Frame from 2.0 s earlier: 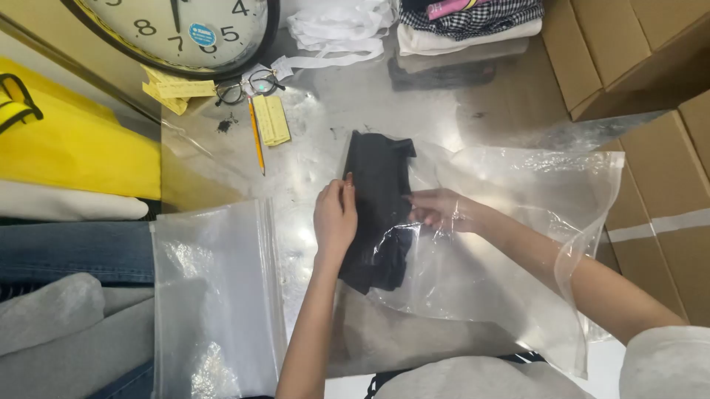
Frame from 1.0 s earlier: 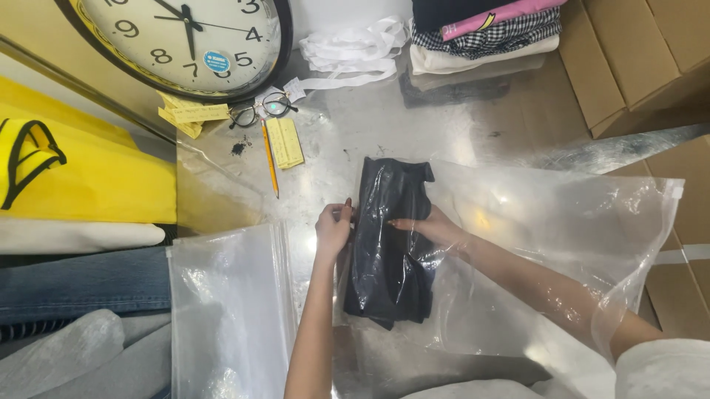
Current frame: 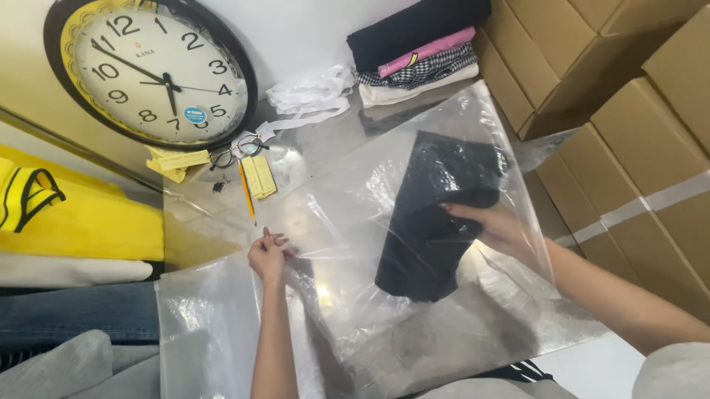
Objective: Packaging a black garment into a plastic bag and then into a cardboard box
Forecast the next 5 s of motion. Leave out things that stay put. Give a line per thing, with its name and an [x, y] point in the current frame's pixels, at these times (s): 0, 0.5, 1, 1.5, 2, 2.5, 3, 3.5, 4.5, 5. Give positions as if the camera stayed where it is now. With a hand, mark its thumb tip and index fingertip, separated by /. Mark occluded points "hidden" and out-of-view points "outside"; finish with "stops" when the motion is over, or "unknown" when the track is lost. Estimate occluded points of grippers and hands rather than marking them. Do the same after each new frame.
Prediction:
folded black garment: [436, 216] [499, 207] [606, 129] [468, 134] [448, 2] outside outside outside [412, 37] [412, 37]
clear plastic zip bag: [416, 227] [396, 221] [384, 266] [392, 259] [392, 259] [392, 259] [392, 259] [392, 259] [385, 293] [376, 291]
left hand: [268, 235]/[277, 238] [261, 228]/[273, 230] [259, 215]/[245, 215] [378, 157]/[402, 158] [392, 44]/[378, 46] [367, 7]/[354, 27] [371, 33]/[362, 36] [362, 42]/[343, 52] [415, 189]/[418, 175] [453, 164]/[450, 169]
right hand: [441, 208]/[442, 191] [510, 204]/[519, 192] [582, 141]/[606, 122] [515, 132]/[517, 119] outside outside outside outside/[498, 7] [462, 174]/[460, 175] [463, 163]/[456, 174]

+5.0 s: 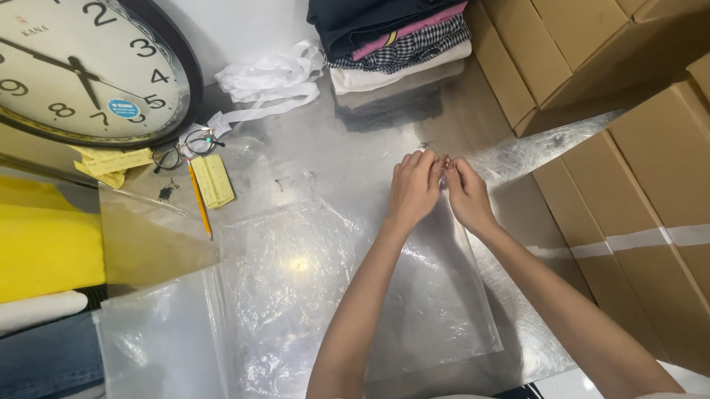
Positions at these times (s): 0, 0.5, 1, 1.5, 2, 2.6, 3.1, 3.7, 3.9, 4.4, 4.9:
clear plastic zip bag: [357, 283] [353, 264] [330, 250] [336, 246] [414, 242] [424, 221] [409, 222] [426, 224] [435, 225] [450, 235] [448, 249]
left hand: [439, 165]/[436, 170] [408, 135]/[409, 138] [372, 105]/[373, 110] [419, 123]/[420, 114] [351, 232]/[342, 208] [371, 301]/[360, 273] [347, 330]/[331, 298] [320, 311]/[294, 287] [323, 311]/[294, 288] [341, 307]/[310, 286] [306, 257]/[295, 235]
right hand: [452, 164]/[443, 175] [441, 184]/[442, 194] [492, 258]/[491, 264] [483, 249]/[479, 246] [531, 254]/[538, 238] [380, 298]/[369, 275] [468, 276]/[455, 247] [364, 316]/[336, 300] [334, 320]/[305, 304] [285, 256]/[268, 233] [325, 216]/[312, 190]

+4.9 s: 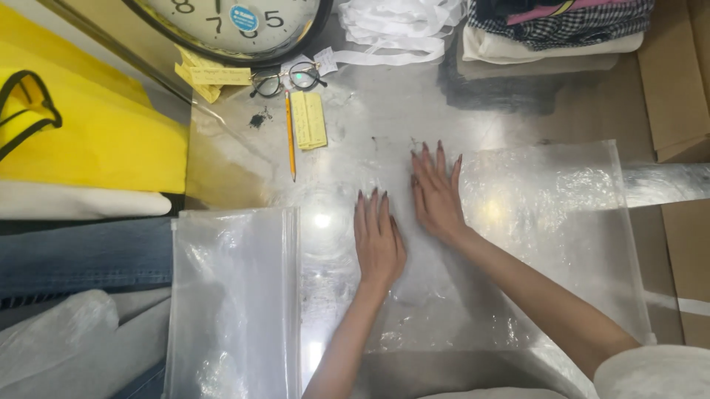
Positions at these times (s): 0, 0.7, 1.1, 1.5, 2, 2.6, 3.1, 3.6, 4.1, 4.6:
clear plastic zip bag: [499, 249] [496, 247] [497, 247] [504, 236] [491, 241] [506, 246] [494, 245] [489, 240] [439, 236] [420, 253]
left hand: [390, 220]/[386, 194] [404, 179]/[385, 154] [395, 182]/[375, 156] [460, 227]/[450, 199] [390, 242]/[368, 215] [437, 298]/[427, 266] [428, 284]/[418, 252] [500, 266]/[495, 235] [452, 218]/[447, 196] [366, 194]/[377, 196]
right hand: [417, 183]/[411, 152] [538, 164]/[547, 138] [582, 176]/[593, 148] [485, 221]/[485, 193] [599, 237]/[607, 206] [509, 281]/[504, 251] [607, 265]/[636, 244] [623, 246]/[624, 247] [444, 275]/[451, 276] [386, 285]/[394, 284]

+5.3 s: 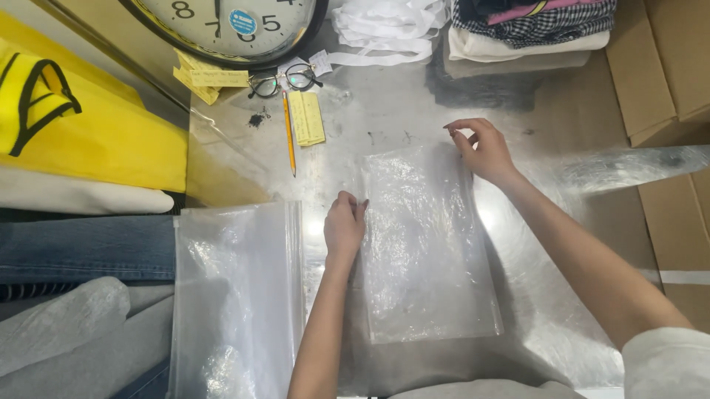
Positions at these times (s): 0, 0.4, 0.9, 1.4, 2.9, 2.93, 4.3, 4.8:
clear plastic zip bag: [427, 244] [427, 249] [423, 243] [430, 248] [420, 253] stops
left hand: [361, 208]/[356, 205] [362, 211]/[355, 207] [386, 205]/[375, 179] [391, 202]/[375, 181] [363, 242]/[350, 212] [370, 254]/[357, 224] [446, 315]/[424, 270] [425, 269]/[390, 238]
right hand: [457, 133]/[450, 124] [451, 146]/[458, 147] [379, 187]/[369, 168] [436, 175]/[434, 149] [405, 306]/[384, 286] [404, 307]/[386, 285] [409, 197]/[404, 172] [392, 232]/[369, 214]

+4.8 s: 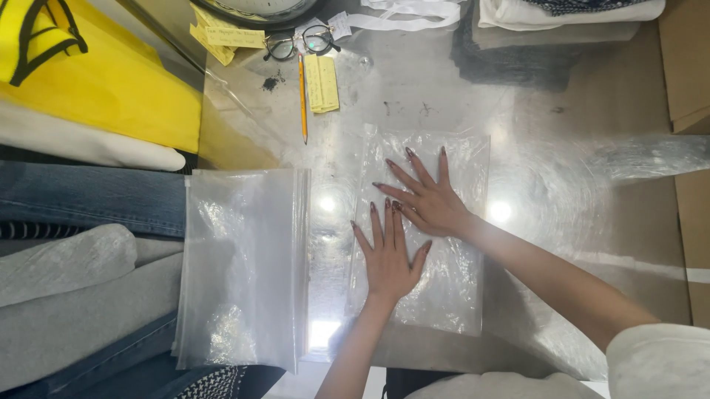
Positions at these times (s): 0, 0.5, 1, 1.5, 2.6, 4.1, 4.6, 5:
clear plastic zip bag: [422, 231] [419, 226] [422, 227] [434, 236] [315, 303] [180, 323] [188, 318] [182, 327]
left hand: [429, 244]/[397, 211] [429, 241]/[396, 206] [411, 232]/[395, 203] [407, 218]/[392, 198] [241, 266]/[247, 264] [285, 319]/[255, 295] [293, 337]/[258, 302] [306, 359]/[273, 302]
right hand: [399, 205]/[377, 185] [401, 168]/[393, 142] [432, 289]/[413, 261] [471, 278]/[457, 272] [381, 238]/[381, 225] [252, 295]/[234, 283] [270, 244]/[265, 201] [272, 236]/[282, 186]

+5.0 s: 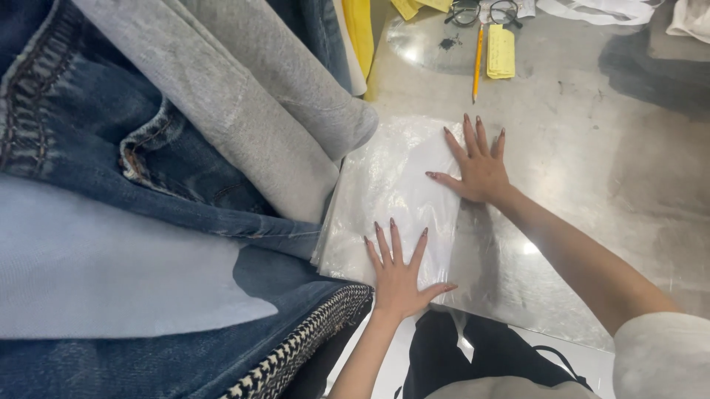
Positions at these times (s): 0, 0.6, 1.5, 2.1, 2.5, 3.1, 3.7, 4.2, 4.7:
clear plastic zip bag: [394, 208] [422, 212] [683, 313] stops
left hand: [454, 289]/[426, 230] [435, 245]/[421, 224] outside outside unknown
right hand: [428, 173]/[443, 131] [488, 261]/[472, 229] outside outside outside unknown

